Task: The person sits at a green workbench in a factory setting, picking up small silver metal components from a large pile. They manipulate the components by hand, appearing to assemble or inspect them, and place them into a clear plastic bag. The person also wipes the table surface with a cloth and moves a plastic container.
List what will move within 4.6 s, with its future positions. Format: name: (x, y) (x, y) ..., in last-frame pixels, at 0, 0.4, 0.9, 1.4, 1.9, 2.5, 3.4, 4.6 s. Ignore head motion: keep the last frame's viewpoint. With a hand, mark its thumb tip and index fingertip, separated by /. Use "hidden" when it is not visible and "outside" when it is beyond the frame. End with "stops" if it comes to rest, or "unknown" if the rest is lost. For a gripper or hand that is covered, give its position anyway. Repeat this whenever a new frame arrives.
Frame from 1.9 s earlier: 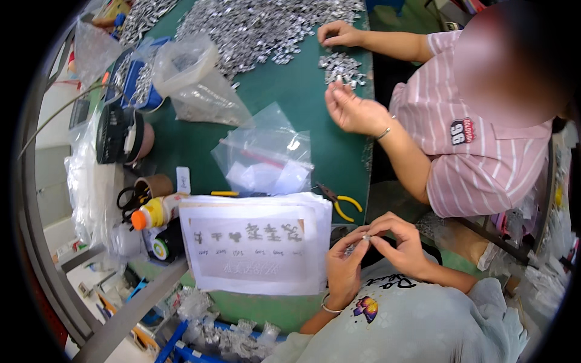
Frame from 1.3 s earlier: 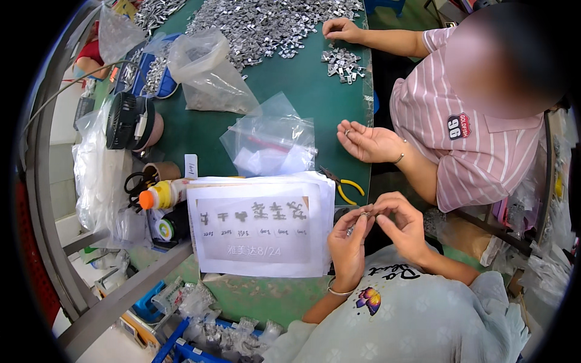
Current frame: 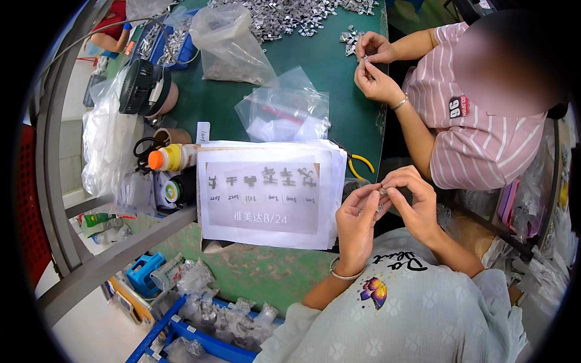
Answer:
small silver metal component: (383, 192) (394, 196) (381, 200) (375, 216) hidden hidden (391, 218) (399, 226)
handful of small silver metal components: (378, 209) (374, 211) (379, 215) (375, 228) hidden hidden hidden (375, 242)
left hand: (371, 193)/(378, 185) (362, 196)/(374, 171) (372, 203)/(380, 178) (374, 218)/(376, 199) (380, 216)/(382, 197) (378, 220)/(387, 210) (384, 224)/(386, 215) (392, 230)/(393, 225)
right hand: (390, 190)/(390, 188) (398, 196)/(397, 191) (388, 203)/(388, 196) (385, 223)/(383, 214) (391, 222)/(389, 215) (394, 222)/(393, 219) (398, 226)/(395, 218) (405, 230)/(402, 224)

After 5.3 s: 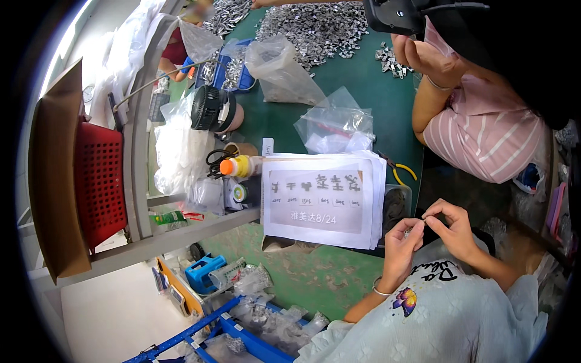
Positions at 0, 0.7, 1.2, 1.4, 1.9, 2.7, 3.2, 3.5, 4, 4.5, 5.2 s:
small silver metal component: (424, 221) (424, 226) (425, 228) (427, 227) (425, 225) (420, 220) (418, 221) (418, 219) (418, 219) (388, 113) (379, 102)
left hand: (418, 224)/(422, 224) (421, 229)/(424, 230) (421, 230)/(424, 231) (423, 229)/(426, 230) (421, 228)/(424, 227) (415, 223)/(416, 219) (413, 226)/(414, 221) (412, 225)/(415, 221) (415, 226)/(416, 222) (386, 119)/(389, 125) (377, 103)/(378, 105)
right hand: (428, 221)/(427, 218) (429, 227)/(428, 225) (429, 228)/(428, 226) (431, 228)/(429, 225) (429, 225)/(427, 223) (424, 224)/(417, 216) (422, 223)/(414, 217) (422, 222)/(414, 216) (424, 220)/(413, 215) (419, 211)/(411, 208) (422, 206)/(416, 206)

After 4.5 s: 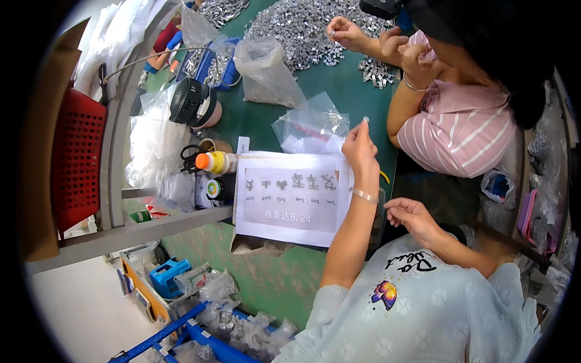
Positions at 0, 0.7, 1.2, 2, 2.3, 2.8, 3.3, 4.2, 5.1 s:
small silver metal component: (366, 119) (355, 110) (358, 105) (359, 109) hidden hidden hidden hidden hidden
handful of small silver metal components: hidden hidden hidden hidden (361, 128) (362, 123) (363, 116) hidden hidden
left hand: (364, 124)/(366, 129) (353, 112)/(354, 113) (356, 107)/(359, 109) (356, 113)/(358, 117) (356, 118)/(358, 120) (356, 119)/(357, 117) (341, 109)/(359, 100) (414, 211)/(418, 203) (458, 342)/(463, 346)
right hand: (393, 210)/(385, 207) (395, 207)/(389, 207) (395, 206)/(389, 206) (391, 208)/(385, 209) (391, 208)/(386, 208) (395, 208)/(390, 208) (398, 206)/(393, 207) (412, 194)/(395, 199) (455, 316)/(452, 309)

